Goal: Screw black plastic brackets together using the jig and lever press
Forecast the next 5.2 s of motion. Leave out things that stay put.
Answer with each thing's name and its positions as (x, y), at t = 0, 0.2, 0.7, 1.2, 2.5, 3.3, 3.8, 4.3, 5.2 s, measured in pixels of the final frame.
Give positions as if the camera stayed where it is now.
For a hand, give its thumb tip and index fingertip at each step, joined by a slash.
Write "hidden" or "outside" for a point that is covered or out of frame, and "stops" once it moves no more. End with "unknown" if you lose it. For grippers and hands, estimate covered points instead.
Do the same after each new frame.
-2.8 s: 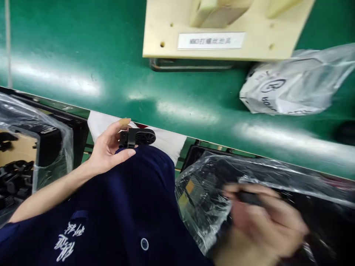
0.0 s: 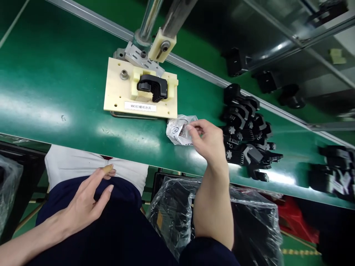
small metal fastener: hidden (196, 130) (160, 165) (130, 163) (133, 160) (168, 61) (159, 57) stops
left hand: (109, 184)/(114, 166) (111, 178)/(114, 158) (157, 163)/(156, 151) (132, 159)/(132, 144) (132, 155)/(128, 144) (153, 50)/(143, 26) (164, 52)/(157, 18) (169, 51)/(164, 15) (167, 50)/(165, 3)
right hand: (187, 125)/(186, 128) (198, 126)/(200, 128) (165, 162)/(168, 144) (133, 161)/(134, 142) (136, 159)/(129, 164) (177, 64)/(164, 67) (167, 55)/(156, 58) (169, 54)/(157, 57) (171, 51)/(158, 59)

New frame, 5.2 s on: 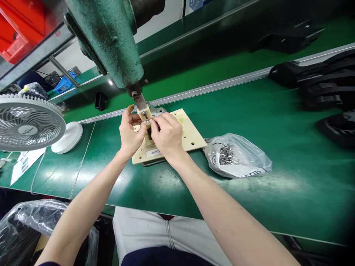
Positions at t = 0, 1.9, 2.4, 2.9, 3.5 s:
black plastic bracket: (150, 132) (150, 132) (150, 132) (150, 132) (147, 166)
black knob screw: (154, 137) (154, 137) (154, 137) (154, 137) (139, 171)
left hand: (148, 118)/(135, 104) (145, 129)/(135, 111) (138, 136)/(129, 116) (111, 176)/(111, 167) (120, 189)/(123, 173)

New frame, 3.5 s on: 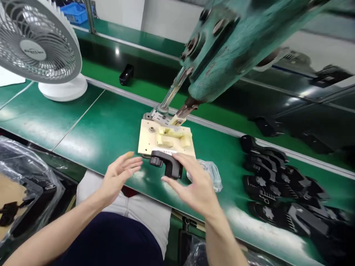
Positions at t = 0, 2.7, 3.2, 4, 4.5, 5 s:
black plastic bracket: hidden (2, 202) outside (70, 186) (93, 202) (149, 191)
black knob screw: hidden hidden hidden (84, 226) (103, 217) (163, 190)
left hand: (131, 167)/(133, 155) outside outside (69, 186)/(67, 179) (82, 212)/(82, 217) (120, 230)/(121, 231)

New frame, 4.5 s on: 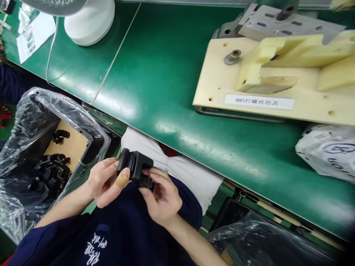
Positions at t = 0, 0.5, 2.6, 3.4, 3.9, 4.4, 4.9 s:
black plastic bracket: (135, 164) (221, 170) (346, 60) stops
black knob screw: (146, 182) (265, 177) (300, 69) stops
small metal fastener: hidden hidden hidden outside (285, 174) (273, 188) (245, 175)
left hand: (125, 170)/(125, 176) (167, 199)/(168, 204) unknown
right hand: (143, 184)/(154, 172) (282, 182)/(233, 153) outside outside (298, 178)/(311, 154) (278, 202)/(278, 208) (255, 194)/(244, 188)

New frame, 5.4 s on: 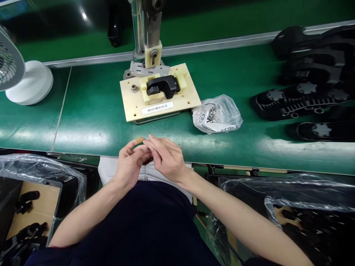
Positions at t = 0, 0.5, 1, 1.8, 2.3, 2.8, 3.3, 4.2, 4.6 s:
small metal fastener: (145, 143) (147, 140) (149, 144) (150, 142) (162, 94) (152, 70) (151, 71) hidden hidden
left hand: (150, 144)/(144, 138) (150, 138)/(144, 134) (151, 143)/(145, 132) (151, 139)/(143, 126) (152, 108)/(144, 91) (156, 66)/(142, 43) (156, 66)/(142, 34) (147, 68)/(138, 47) (141, 71)/(139, 65)
right hand: (152, 145)/(146, 135) (158, 147)/(165, 127) (153, 146)/(149, 144) (152, 141)/(149, 143) (162, 96)/(158, 101) (154, 67)/(150, 71) (151, 73)/(147, 69) (166, 69)/(160, 72) (179, 80)/(172, 79)

